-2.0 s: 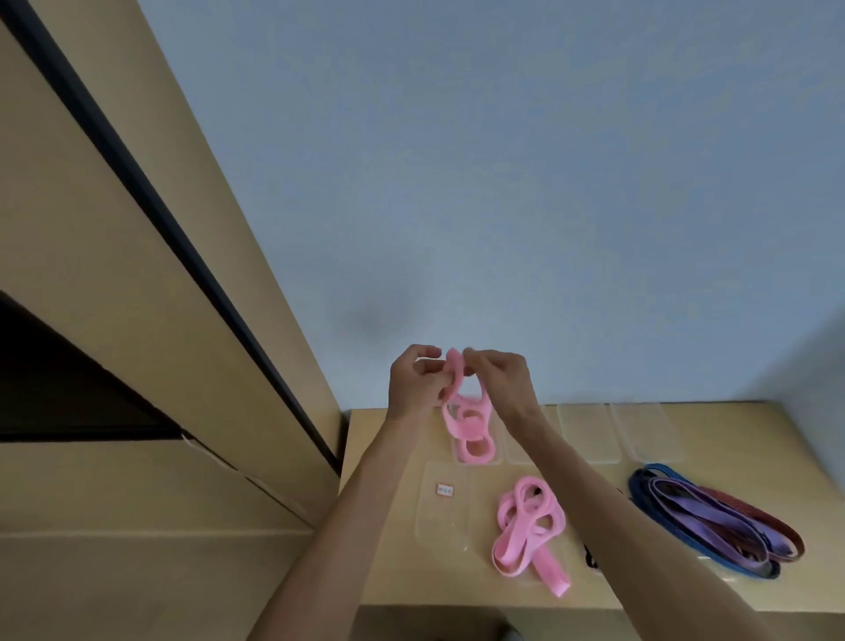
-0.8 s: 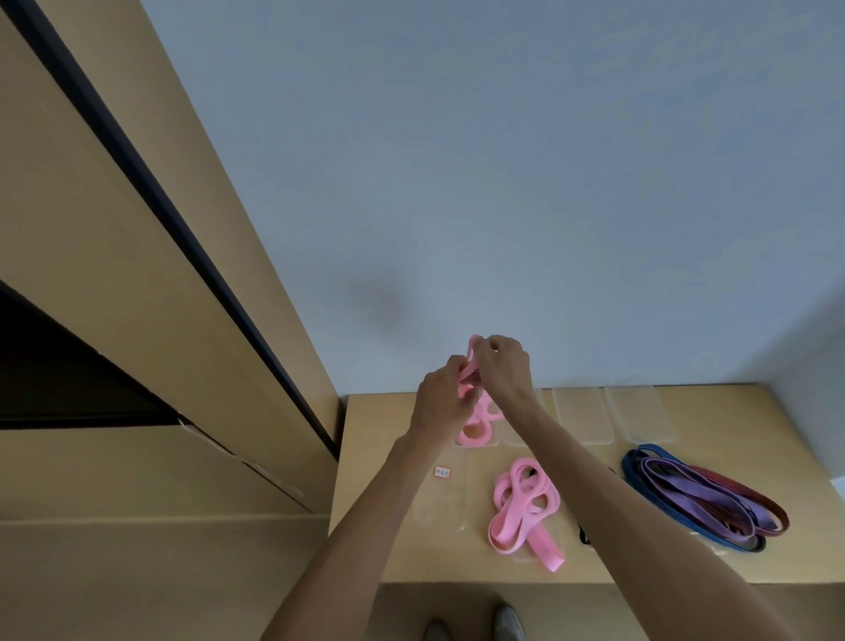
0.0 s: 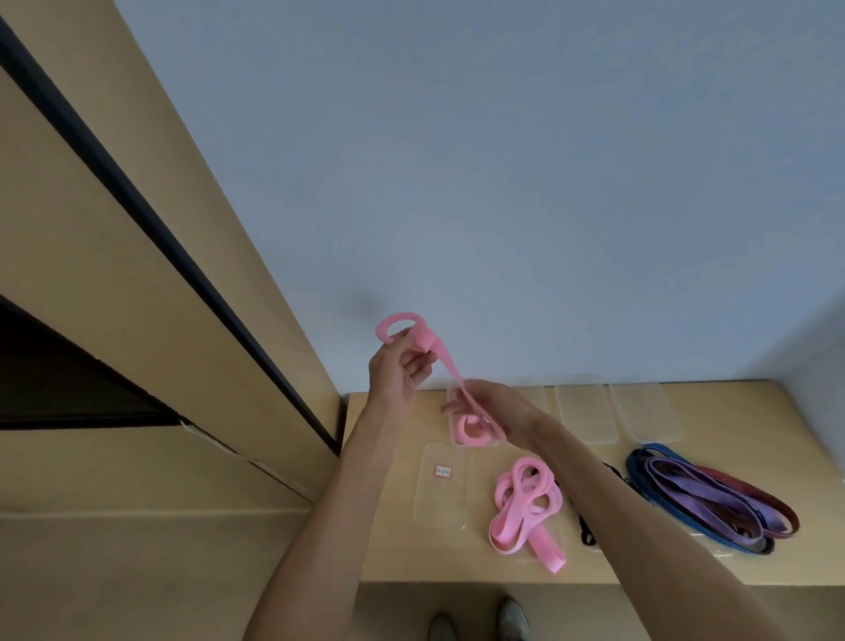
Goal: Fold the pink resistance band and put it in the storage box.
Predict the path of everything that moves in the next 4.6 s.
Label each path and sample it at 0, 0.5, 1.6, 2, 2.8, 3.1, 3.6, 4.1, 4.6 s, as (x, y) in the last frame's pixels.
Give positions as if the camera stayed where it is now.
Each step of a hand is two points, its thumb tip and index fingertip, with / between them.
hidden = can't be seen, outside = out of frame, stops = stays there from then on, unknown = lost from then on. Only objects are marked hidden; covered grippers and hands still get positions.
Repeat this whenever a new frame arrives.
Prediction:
pink figure-eight resistance band: (433, 350) (439, 388) (459, 368) (462, 368) (471, 393) (473, 430) (472, 398) (469, 402) (468, 405)
left hand: (418, 339)/(420, 334) (412, 380)/(409, 377) (446, 375)/(444, 363) (404, 386)/(416, 370) (473, 382)/(457, 381) (472, 417)/(471, 416) (462, 405)/(469, 394) (458, 407)/(468, 398) (462, 417)/(462, 411)
right hand: (464, 386)/(453, 404) (468, 364)/(477, 371) (473, 354)/(471, 377) (518, 350)/(503, 359) (467, 375)/(487, 354) (481, 428)/(480, 406) (486, 403)/(476, 386) (480, 412)/(469, 398) (468, 419)/(459, 410)

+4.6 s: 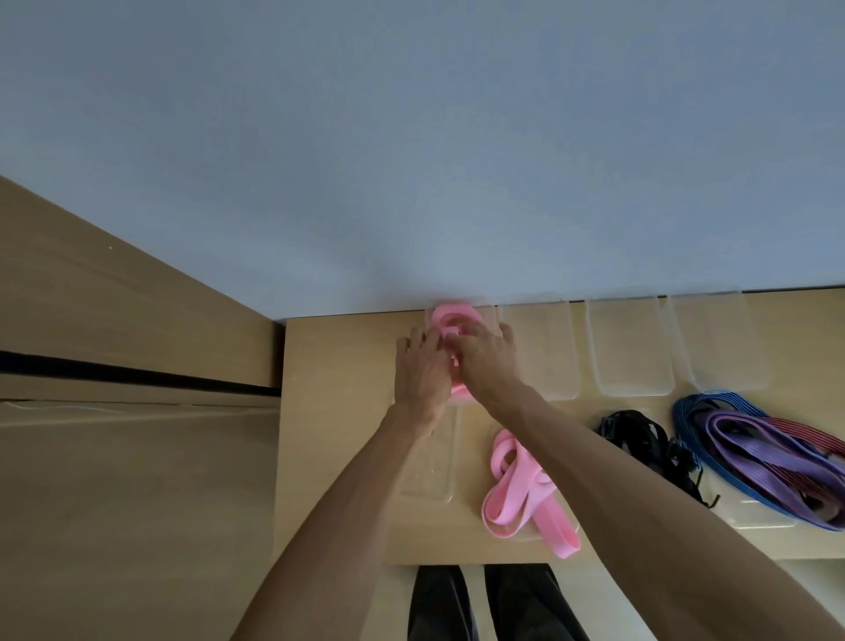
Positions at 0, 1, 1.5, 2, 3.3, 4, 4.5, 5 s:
pink figure-eight resistance band: (456, 341) (457, 353) (457, 353) (457, 353) (457, 353) (457, 353) (433, 354) (438, 357)
clear plastic lid with label: (430, 460) (422, 453) (429, 460) (404, 491) (409, 459) (461, 362) (429, 351) (444, 357)
clear plastic storage box: (461, 353) (461, 353) (461, 353) (461, 353) (461, 353) (461, 353) (432, 358) (444, 362)
left hand: (446, 361)/(446, 349) (392, 445)/(393, 445) (390, 472)/(388, 470) (394, 476)/(391, 464) (367, 461)/(370, 456) (417, 366)/(420, 372) (390, 348)/(396, 363) (410, 342)/(416, 346)
right hand: (456, 364)/(443, 349) (461, 442)/(459, 435) (457, 460)/(457, 446) (444, 476)/(446, 450) (453, 458)/(443, 434) (510, 372)/(499, 359) (477, 351)/(463, 344) (489, 362)/(481, 352)

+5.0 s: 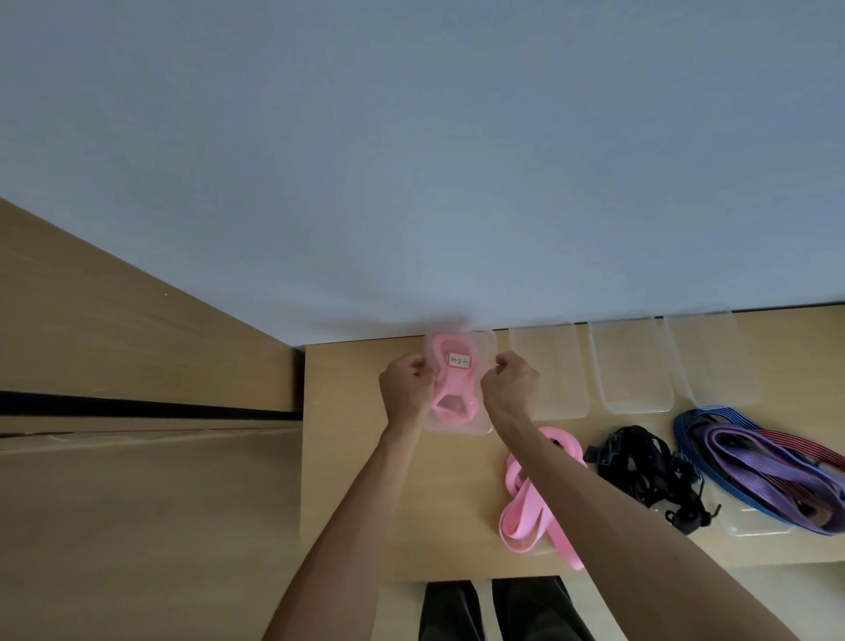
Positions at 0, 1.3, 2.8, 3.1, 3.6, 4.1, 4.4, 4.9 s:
pink figure-eight resistance band: (454, 379) (454, 387) (444, 401) (444, 400) (451, 404) (451, 404) (443, 397) (444, 396)
clear plastic lid with label: (459, 379) (454, 386) (444, 400) (445, 400) (447, 402) (453, 403) (440, 393) (444, 394)
clear plastic storage box: (458, 383) (455, 390) (445, 404) (446, 404) (449, 406) (455, 407) (442, 398) (445, 399)
left hand: (428, 367)/(433, 370) (434, 384)/(436, 384) (443, 425)/(417, 387) (442, 424)/(428, 373) (442, 421)/(429, 365) (461, 430)/(450, 367) (445, 418)/(424, 381) (447, 422)/(416, 379)
right hand: (503, 384)/(495, 374) (497, 391)/(489, 368) (474, 407)/(470, 391) (472, 402)/(468, 393) (465, 398)/(461, 372) (455, 416)/(460, 365) (482, 426)/(474, 398) (477, 443)/(466, 411)

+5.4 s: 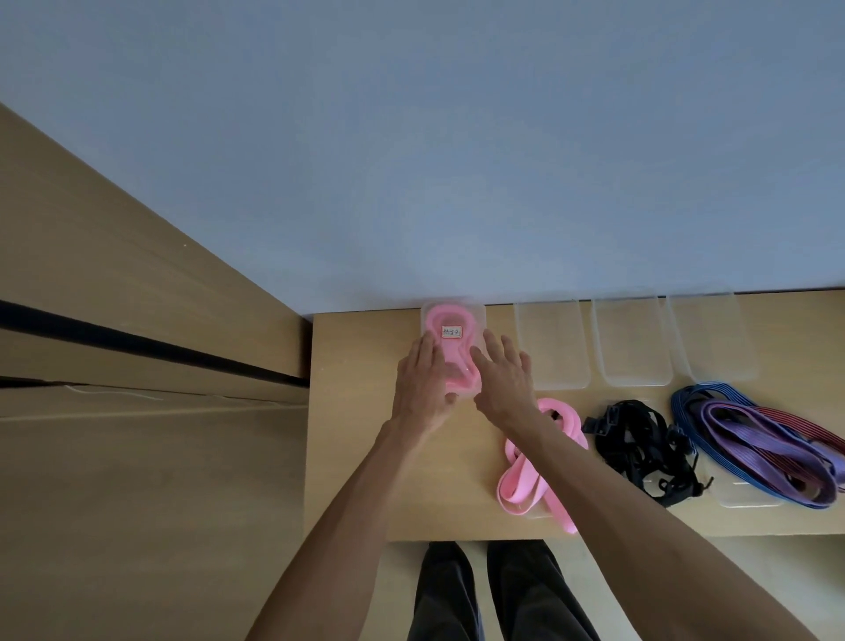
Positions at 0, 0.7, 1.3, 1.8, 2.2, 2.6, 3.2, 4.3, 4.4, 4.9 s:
pink figure-eight resistance band: (533, 460) (533, 460) (581, 457) (598, 462) (593, 464) (613, 462) (713, 516) (671, 516) (682, 509) (631, 471)
left hand: (456, 392)/(436, 339) (482, 415)/(482, 421) (547, 459)/(545, 438) (552, 452)/(566, 450) (564, 458)/(576, 463) (537, 424)/(549, 404) (546, 401)/(567, 385) (574, 395)/(580, 413) (571, 408)/(574, 421) (472, 387)/(477, 401)
right hand: (486, 394)/(475, 348) (544, 401)/(532, 380) (581, 451)/(581, 454) (590, 450)/(579, 430) (583, 454)/(580, 430) (588, 418)/(591, 429) (654, 382)/(643, 374) (613, 393)/(591, 417) (627, 392)/(598, 401) (654, 381)/(623, 370)

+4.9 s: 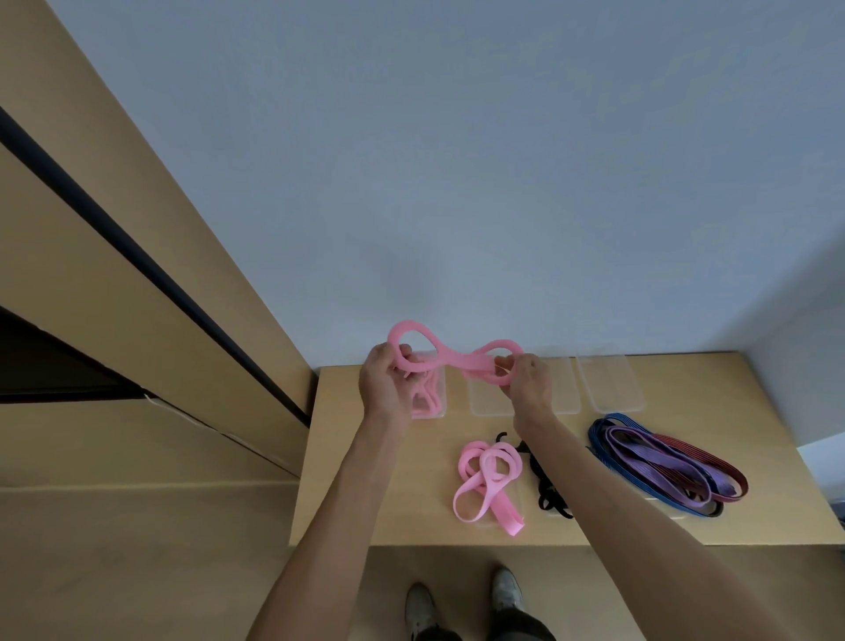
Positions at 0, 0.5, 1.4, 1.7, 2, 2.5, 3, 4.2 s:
pink figure-eight resistance band: (456, 358) (441, 372) (438, 360) (429, 356) (431, 364) (433, 373) (438, 369) (451, 381)
left hand: (402, 353)/(402, 355) (438, 403)/(424, 377) (431, 361)/(440, 352) (413, 346)/(423, 340) (400, 357)/(405, 360) (403, 368)/(407, 372) (433, 368)/(439, 362) (393, 391)/(394, 372)
right hand: (518, 367)/(501, 362) (487, 362)/(473, 368) (476, 366)/(461, 382) (458, 419)/(441, 396) (470, 407)/(462, 404) (471, 351)/(477, 351) (445, 352)/(458, 348) (507, 369)/(489, 369)

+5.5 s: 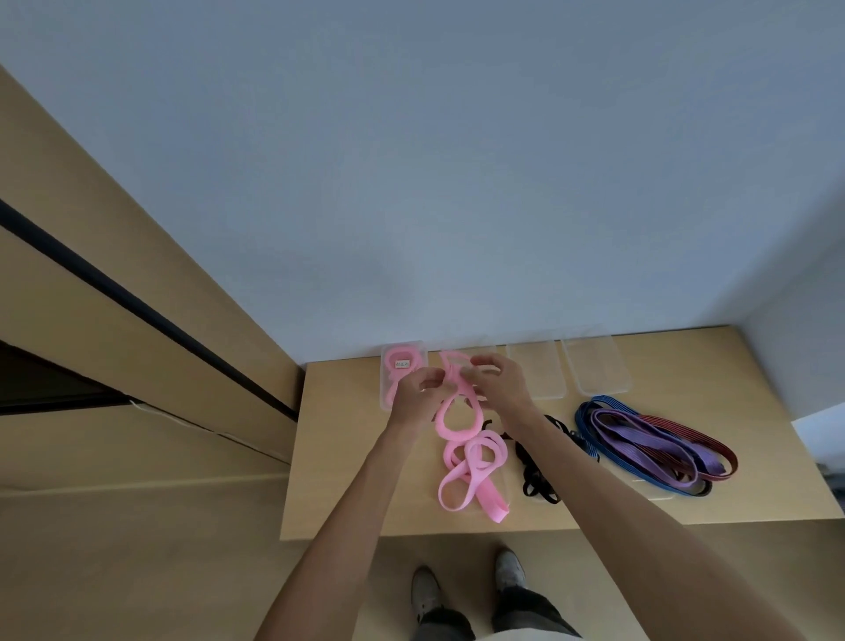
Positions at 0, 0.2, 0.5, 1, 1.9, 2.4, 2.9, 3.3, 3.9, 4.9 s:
pink figure-eight resistance band: (458, 394) (473, 389) (470, 388) (474, 375) (474, 364) (474, 369) (469, 375) stops
pink resistance band with loops: (473, 474) (473, 474) (473, 474) (473, 474) (473, 474) (473, 474) (473, 474) (474, 474) (477, 474) (485, 493)
left hand: (457, 388)/(456, 379) (465, 385)/(468, 377) (461, 382)/(460, 373) (465, 379)/(466, 360) (461, 371)/(467, 366) (460, 386)/(461, 383) (450, 387)/(453, 387) (445, 427)/(444, 433) (449, 439)/(448, 438) (488, 433)/(488, 440)
right hand: (464, 372)/(469, 364) (476, 365)/(483, 366) (476, 383)/(474, 367) (480, 375)/(483, 354) (484, 366)/(473, 352) (481, 382)/(476, 377) (484, 368)/(483, 369) (485, 416)/(486, 422) (493, 448)/(495, 442) (499, 453)/(496, 450)

